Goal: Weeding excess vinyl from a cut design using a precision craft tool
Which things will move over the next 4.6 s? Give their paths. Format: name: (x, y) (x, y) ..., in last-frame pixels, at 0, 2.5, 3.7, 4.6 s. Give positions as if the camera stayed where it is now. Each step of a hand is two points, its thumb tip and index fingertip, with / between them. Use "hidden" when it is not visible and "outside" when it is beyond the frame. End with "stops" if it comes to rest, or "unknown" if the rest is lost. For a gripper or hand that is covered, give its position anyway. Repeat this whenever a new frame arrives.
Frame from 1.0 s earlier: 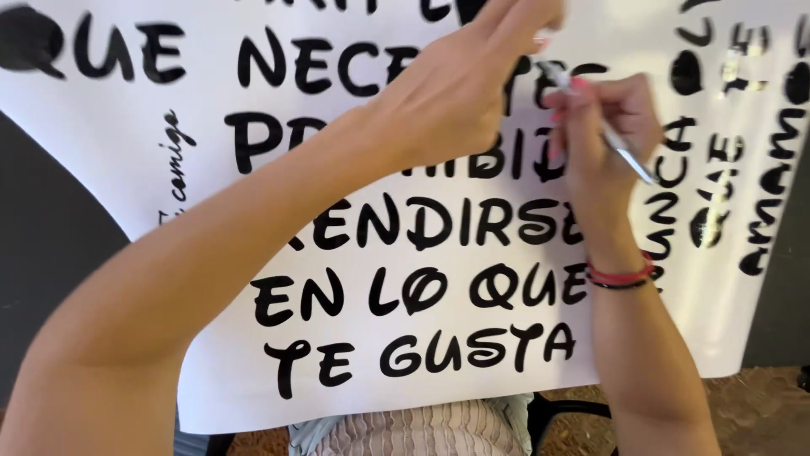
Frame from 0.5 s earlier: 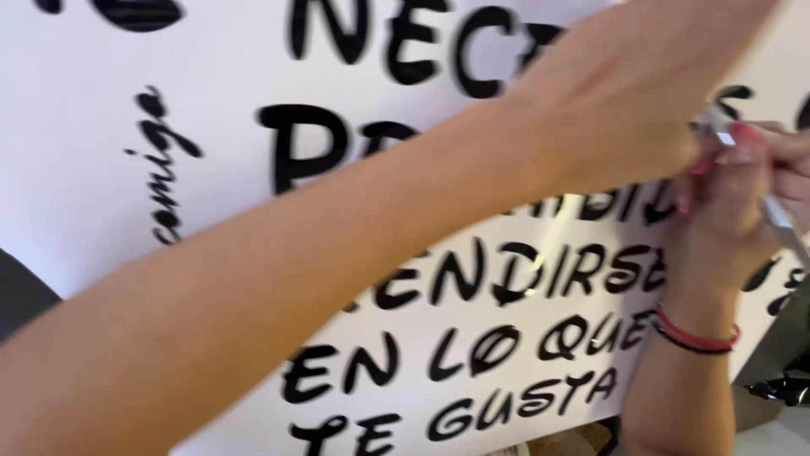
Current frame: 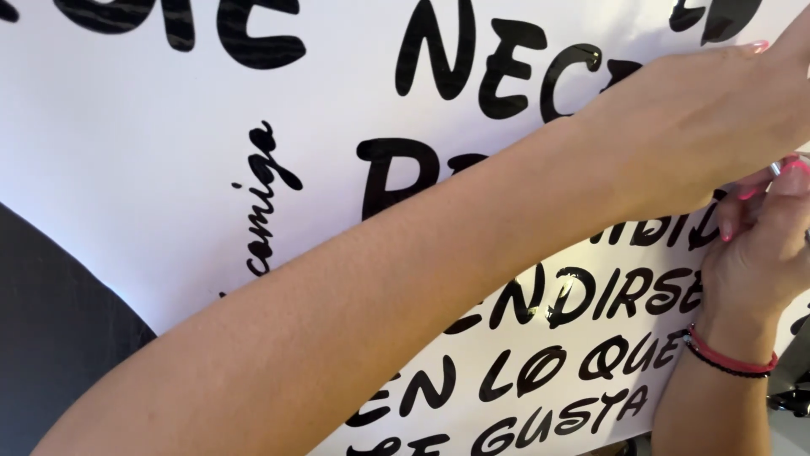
silver craft knife: (778, 167) hidden outside outside

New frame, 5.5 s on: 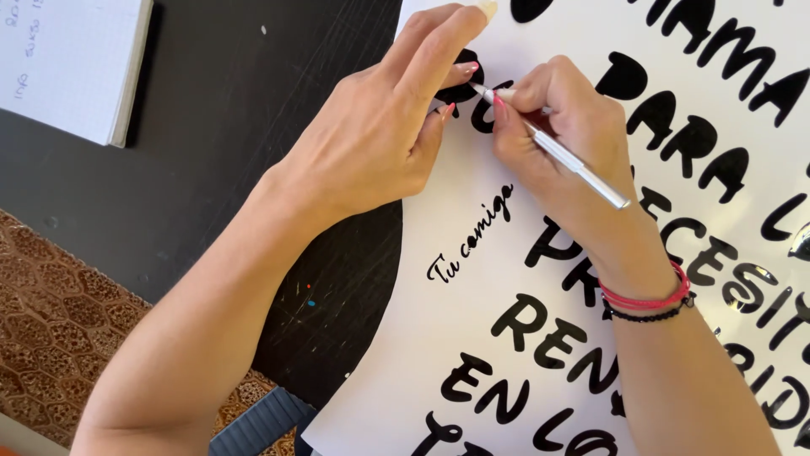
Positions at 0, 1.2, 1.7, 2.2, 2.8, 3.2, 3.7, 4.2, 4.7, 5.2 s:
silver craft knife: (552, 147) (517, 141) (520, 129) (695, 31) (606, 64) (599, 68) (589, 62) (634, 85) (531, 131) (521, 110)
left hand: (437, 109)/(482, 27) (378, 83)/outside (416, 100)/(464, 16) (370, 38)/outside (512, 37)/outside (509, 54)/outside (477, 30)/outside outside (445, 34)/outside (485, 50)/outside
right hand: (498, 105)/(523, 123) (471, 108)/(485, 125) (470, 94)/(480, 110) outside/(642, 5) (569, 36)/(572, 55) (570, 35)/(573, 56) (563, 39)/(553, 26) (609, 36)/(608, 55) (524, 82)/(535, 90) (525, 77)/(535, 80)

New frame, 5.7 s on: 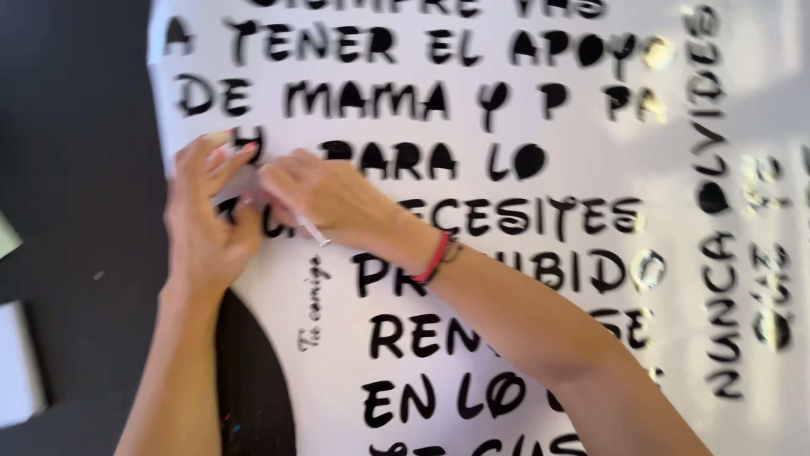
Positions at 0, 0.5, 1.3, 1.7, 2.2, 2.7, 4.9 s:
silver craft knife: (296, 214) (296, 194) outside (662, 25) (554, 40) (550, 36) hidden
black vinyl letter A: (248, 147) (242, 141) (696, 16) (633, 112) (594, 114) (577, 115) (577, 112)
left hand: (239, 201)/(223, 142) (231, 198)/(213, 145) (227, 176)/(197, 136) (535, 209)/(565, 185) (619, 219)/(650, 195) (609, 213)/(653, 188) (643, 198)/(650, 126)
right hand: (274, 200)/(277, 191) (268, 185)/(272, 182) outside (661, 13)/(661, 40) (552, 51)/(562, 80) (546, 44)/(554, 75) unknown

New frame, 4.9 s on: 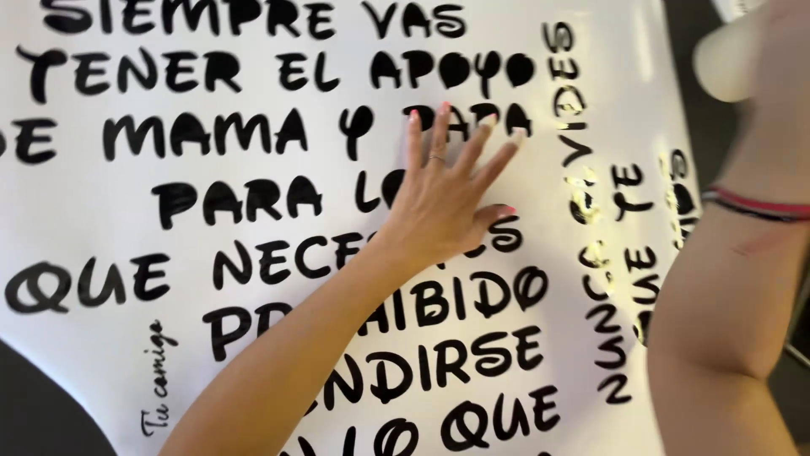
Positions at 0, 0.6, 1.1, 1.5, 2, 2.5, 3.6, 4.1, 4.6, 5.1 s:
silver craft knife: hidden (649, 125) (655, 127) (672, 128) (673, 131) (658, 104) (579, 104) (586, 112) (581, 107) (600, 110)
white sheet with black vinyl lettering: (373, 266) (387, 278) (396, 271) (403, 259) (397, 260) (380, 266) (399, 267) stops
left hand: (518, 210)/(515, 138) (507, 218)/(536, 169) (518, 209)/(535, 165) (501, 206)/(531, 160) (487, 196)/(518, 155) (508, 202)/(518, 156) (519, 106)/(545, 38) (520, 118)/(559, 60) (492, 88)/(547, 31) (325, 3)/outside

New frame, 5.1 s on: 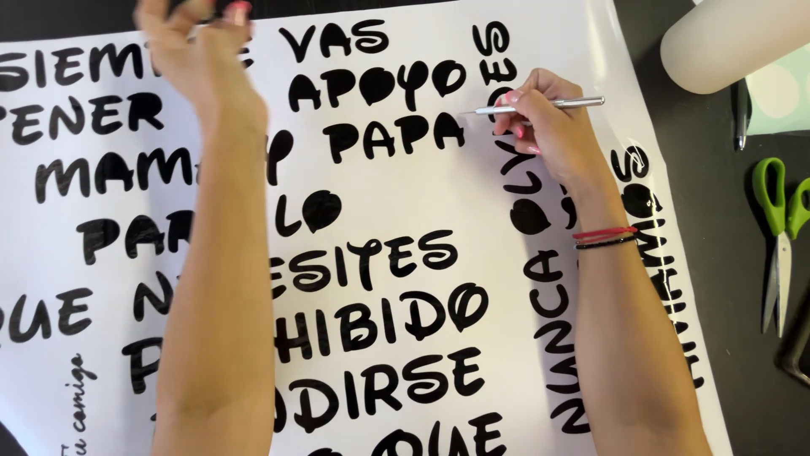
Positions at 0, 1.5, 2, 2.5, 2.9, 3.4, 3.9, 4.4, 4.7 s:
silver craft knife: (532, 106) (492, 100) (548, 95) (490, 90) (482, 122) (484, 135) (479, 141) (457, 140) (422, 158)
left hand: (242, 27)/outside (436, 114)/(438, 23) (247, 42)/outside (328, 33)/(303, 21) (322, 46)/outside (413, 175)/(419, 95) (420, 174)/(417, 105) (340, 155)/(352, 81) (271, 123)/(260, 46)
right hand: (510, 97)/(524, 113) (470, 78)/(475, 96) (532, 79)/(536, 100) (464, 73)/(465, 70) (450, 110)/(455, 114) (441, 127)/(455, 135) (434, 126)/(448, 137) (412, 129)/(430, 146) (381, 141)/(396, 153)

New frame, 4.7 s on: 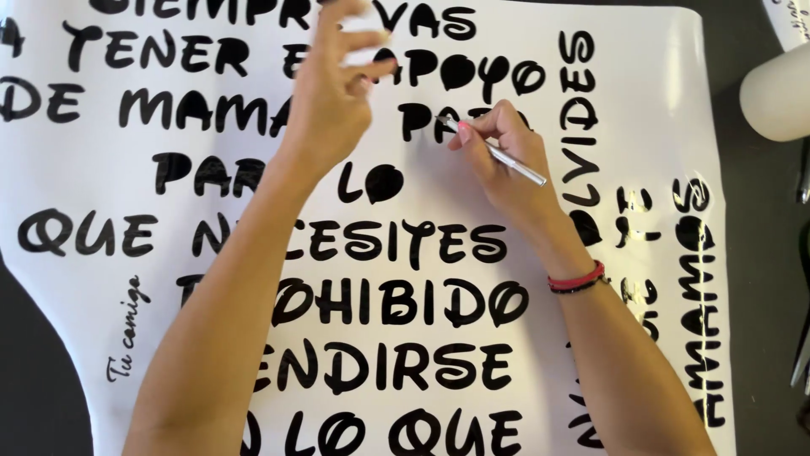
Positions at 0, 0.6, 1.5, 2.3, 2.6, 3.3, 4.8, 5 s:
silver craft knife: (496, 152) (479, 151) (478, 134) (476, 138) (483, 146) (476, 149) outside hidden
left hand: (357, 92)/(370, 14) (398, 149)/(438, 83) (395, 128)/(428, 60) (384, 99)/(398, 51) (321, 67)/(322, 39) (424, 126)/(397, 56) outside outside
right hand: (461, 127)/(471, 143) (442, 126)/(453, 141) (442, 113)/(446, 121) (445, 115)/(450, 128) (450, 122)/(445, 129) (453, 126)/(450, 99) outside unknown

